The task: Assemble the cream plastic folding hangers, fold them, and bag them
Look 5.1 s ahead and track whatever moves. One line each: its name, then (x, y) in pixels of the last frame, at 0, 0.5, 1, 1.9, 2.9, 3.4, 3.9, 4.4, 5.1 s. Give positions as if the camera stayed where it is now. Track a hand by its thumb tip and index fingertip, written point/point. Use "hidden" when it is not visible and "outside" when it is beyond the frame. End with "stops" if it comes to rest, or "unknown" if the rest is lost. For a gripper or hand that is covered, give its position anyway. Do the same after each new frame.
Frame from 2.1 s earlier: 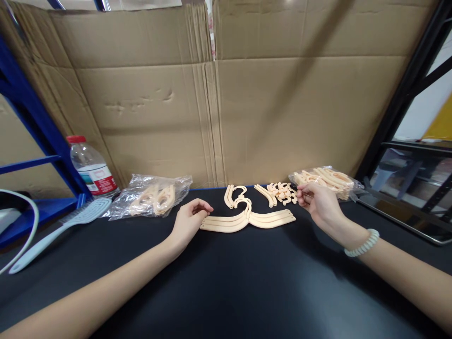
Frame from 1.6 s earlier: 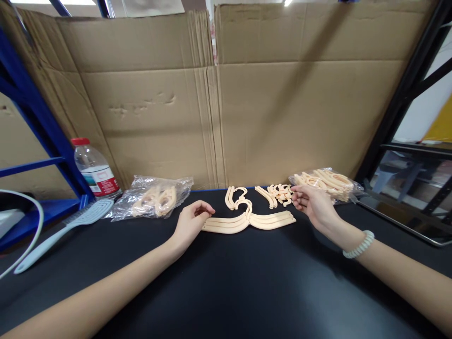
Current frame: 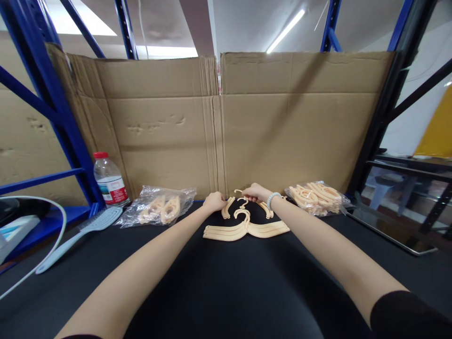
cream hanger hook: (239, 193) (262, 193) (265, 197) (263, 212) (258, 215) (258, 216) (252, 222) (246, 217) (242, 218)
cream hanger arm: (223, 211) (217, 209) (225, 210) (232, 229) (234, 233) (234, 232) (231, 226) (227, 223) (225, 224)
cream hanger arm: (269, 209) (269, 209) (269, 209) (269, 209) (269, 209) (269, 209) (269, 209) (266, 204) (254, 205)
left hand: (227, 203)/(225, 200) (225, 202)/(223, 198) (226, 208)/(225, 205) (236, 237)/(232, 238) (237, 241)/(240, 240) (239, 238)/(238, 239) (253, 245)/(244, 235) (249, 240)/(242, 238) (248, 242)/(241, 238)
right hand: (238, 192)/(240, 193) (260, 195)/(267, 205) (269, 198)/(272, 208) (259, 223)/(258, 229) (254, 227)/(258, 233) (254, 228)/(258, 232) (248, 239)/(251, 244) (268, 213)/(263, 214) (269, 208)/(263, 209)

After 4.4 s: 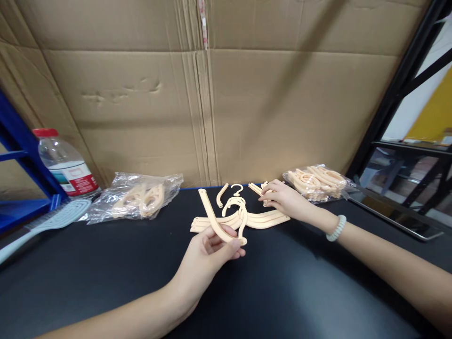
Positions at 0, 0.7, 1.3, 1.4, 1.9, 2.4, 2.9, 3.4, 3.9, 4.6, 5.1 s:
cream hanger hook: (241, 212) (236, 214) (239, 226) (239, 226) (247, 234) (231, 235) (232, 237) (231, 223) (238, 189) (241, 205) (242, 207)
cream hanger arm: (215, 222) (213, 224) (215, 226) (216, 226) (217, 231) (208, 233) (211, 232) (211, 229) (208, 210) (218, 234) (219, 234)
cream hanger arm: (263, 191) (251, 195) (262, 212) (261, 213) (253, 217) (261, 220) (261, 227) (256, 218) (268, 213) (266, 229) (268, 228)
left hand: (245, 239)/(236, 235) (243, 242)/(235, 236) (246, 247)/(236, 240) (246, 248)/(237, 241) (248, 251)/(240, 246) (244, 249)/(238, 246) (247, 251)/(241, 248) (247, 248)/(237, 243) (212, 208)/(207, 207) (209, 235)/(207, 236) (207, 237)/(210, 235)
right hand: (266, 201)/(260, 203) (271, 197)/(262, 199) (250, 236)/(250, 228) (249, 237)/(249, 231) (248, 243)/(248, 243) (249, 241)/(246, 237) (250, 246)/(250, 245) (244, 244)/(248, 242) (278, 214)/(279, 209) (279, 229)/(285, 227) (282, 227)/(283, 222)

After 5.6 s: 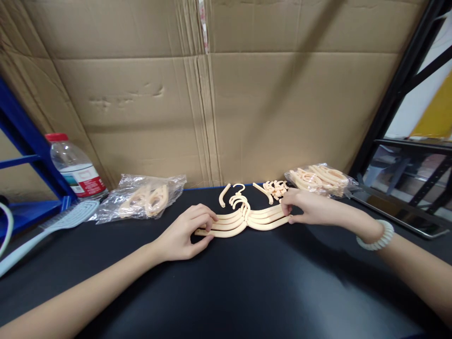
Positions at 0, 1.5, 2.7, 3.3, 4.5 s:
cream hanger hook: (239, 188) (239, 188) (246, 172) (254, 202) (257, 210)
cream hanger arm: (222, 195) (222, 195) (217, 184) (219, 224) (225, 237)
left hand: (210, 234)/(208, 236) (200, 216)/(205, 219) (222, 184)/(221, 185) (226, 222)/(217, 222) (232, 239)/(232, 239)
right hand: (290, 220)/(289, 217) (284, 203)/(287, 210) (246, 173)/(244, 175) (259, 220)/(256, 216) (254, 233)/(259, 236)

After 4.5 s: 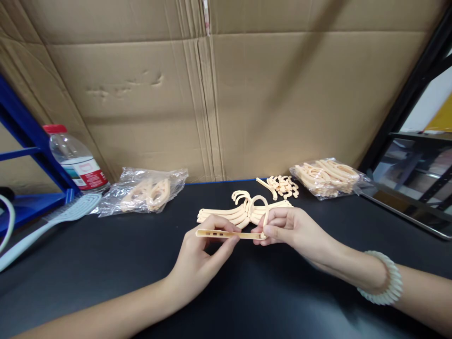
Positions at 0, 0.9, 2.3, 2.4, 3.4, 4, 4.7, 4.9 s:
cream hanger hook: (262, 207) (271, 204) (254, 212) (255, 211) (247, 208) (246, 214) (229, 223) (230, 227)
cream hanger arm: (227, 234) (226, 227) (217, 224) (217, 223) (211, 222) (213, 224) stops
cream hanger arm: (268, 187) (268, 187) (270, 185) (273, 180) (274, 202) (268, 204) (273, 220) (272, 212)
left hand: (235, 237)/(235, 237) (234, 221)/(229, 220) (248, 236)/(233, 232) (248, 236)/(233, 233) (244, 232)/(229, 225) (249, 241)/(227, 230) (249, 246)/(228, 234) (249, 249)/(230, 237)
right hand: (258, 231)/(263, 233) (259, 227)/(264, 226) (284, 176)/(279, 175) (286, 180)/(277, 182) (271, 208)/(262, 204) (258, 235)/(257, 222) (256, 246)/(255, 241) (258, 239)/(255, 236)

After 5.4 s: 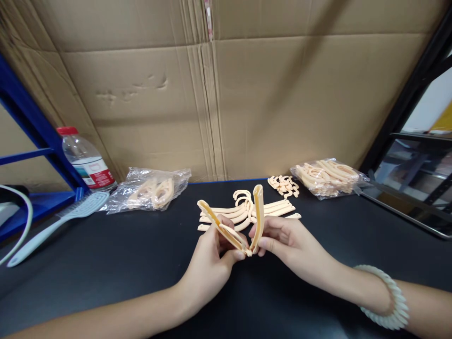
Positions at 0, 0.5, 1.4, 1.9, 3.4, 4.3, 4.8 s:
cream hanger arm: (205, 227) (205, 227) (205, 227) (205, 227) (230, 195) (220, 193) (220, 193)
cream hanger arm: (292, 217) (292, 217) (292, 217) (292, 217) (253, 194) (259, 188) (259, 188)
cream hanger hook: (233, 232) (233, 233) (259, 199) (253, 211) (240, 184) stops
cream hanger arm: (220, 227) (218, 227) (222, 220) (235, 236) (229, 201) (224, 203) (224, 205)
cream hanger arm: (259, 219) (253, 220) (278, 225) (275, 231) (254, 204) (256, 201) (261, 203)
stack of assembled cream hangers: (247, 209) (247, 209) (247, 209) (247, 209) (240, 189) stops
left hand: (247, 252)/(235, 239) (249, 254)/(235, 236) (222, 218)/(220, 216) (231, 239)/(230, 246) (230, 203)/(227, 190) (220, 214)/(227, 208) (217, 214)/(226, 204)
right hand: (254, 243)/(253, 245) (250, 250)/(254, 250) (290, 224)/(289, 223) (291, 225)/(285, 228) (254, 203)/(252, 187) (261, 202)/(254, 205) (274, 194)/(266, 196)

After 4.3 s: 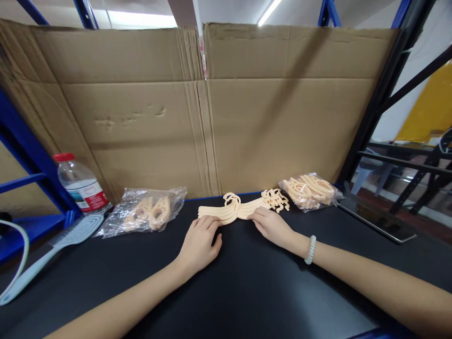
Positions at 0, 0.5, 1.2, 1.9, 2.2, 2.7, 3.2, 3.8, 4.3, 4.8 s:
cream hanger hook: (234, 202) (234, 201) (234, 201) (234, 201) (234, 202) (235, 202) (231, 203) (226, 207) (228, 210) (229, 209)
cream hanger arm: (221, 222) (222, 224) (222, 224) (221, 225) (222, 226) (222, 231) (217, 230) stops
cream hanger arm: (250, 217) (254, 219) (257, 218) (257, 218) (257, 218) (259, 233) (257, 229) stops
small cream hanger clip: hidden hidden hidden (276, 192) (293, 178) (280, 208) (281, 207) (282, 215) (279, 214) (286, 212)
left hand: (218, 234)/(225, 227) (216, 234)/(223, 223) (215, 229)/(220, 222) (215, 228)/(221, 224) (217, 227)/(223, 227) (214, 236)/(219, 237) (211, 234)/(220, 232) (208, 234)/(217, 233) stops
right hand: (255, 219)/(248, 222) (266, 212)/(259, 214) (277, 199)/(267, 197) (276, 192)/(274, 194) (291, 177)/(289, 177) (283, 206)/(277, 208) (276, 217)/(276, 212) (273, 223)/(278, 227) stops

